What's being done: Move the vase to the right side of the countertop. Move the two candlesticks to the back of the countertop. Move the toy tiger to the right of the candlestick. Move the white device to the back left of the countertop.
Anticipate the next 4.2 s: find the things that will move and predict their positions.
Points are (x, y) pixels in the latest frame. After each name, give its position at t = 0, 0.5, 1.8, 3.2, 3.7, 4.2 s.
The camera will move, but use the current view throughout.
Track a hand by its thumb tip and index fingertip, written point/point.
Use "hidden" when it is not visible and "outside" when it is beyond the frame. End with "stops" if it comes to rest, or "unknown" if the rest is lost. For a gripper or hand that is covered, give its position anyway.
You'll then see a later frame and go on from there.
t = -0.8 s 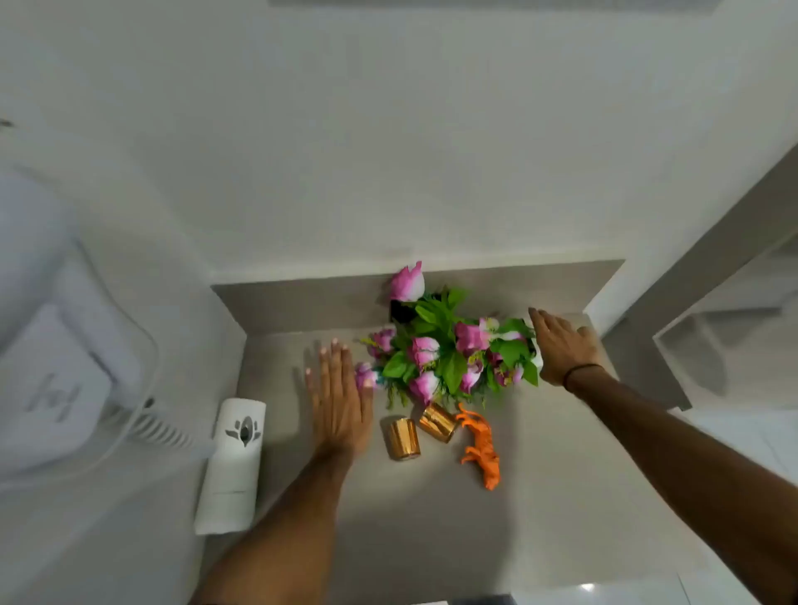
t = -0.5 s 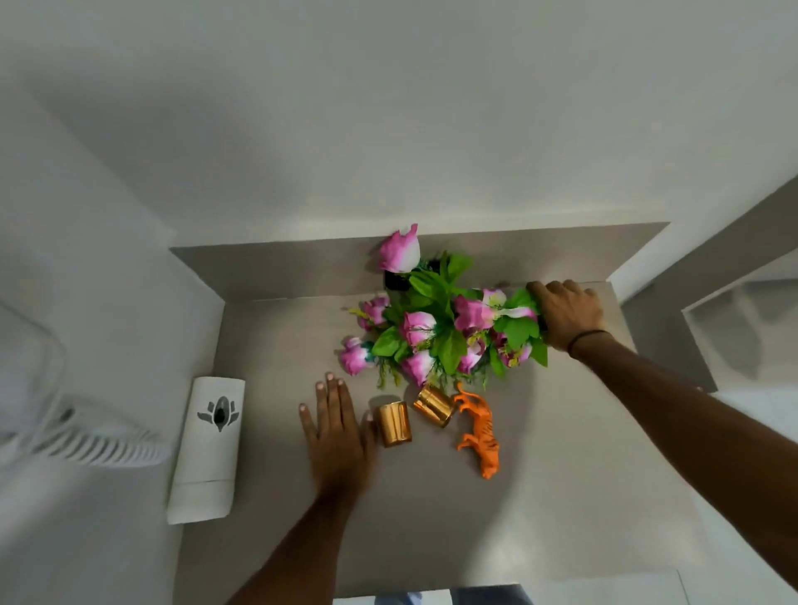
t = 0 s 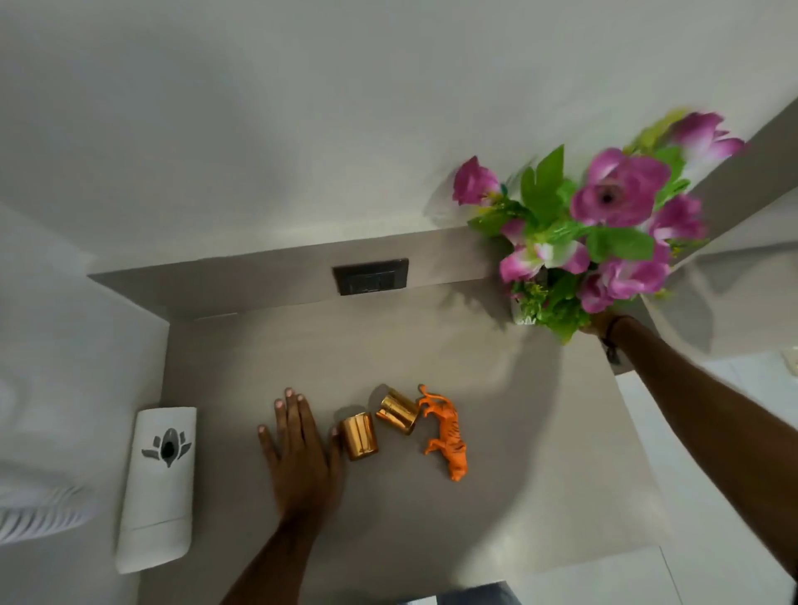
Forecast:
white vase with pink flowers: (586, 243) (559, 256) stops
gold candle holder: (359, 435) (362, 436) (351, 322) stops
orange toy tiger: (446, 433) (446, 433) (459, 372) (466, 332) stops
white air freshener device: (158, 486) (158, 486) (158, 486) (233, 411) (165, 328) (144, 317)
left hand: (333, 431)/(298, 400) (349, 416)/(342, 427) (356, 421)/(325, 387) (270, 430)/(214, 407) (197, 355)/(169, 349) (186, 364)/(182, 362)
right hand: (570, 317)/(573, 307) (461, 396)/(472, 386) (453, 363)/(467, 362) (352, 433)/(359, 392) (225, 350)/(207, 323) (229, 349)/(213, 328)

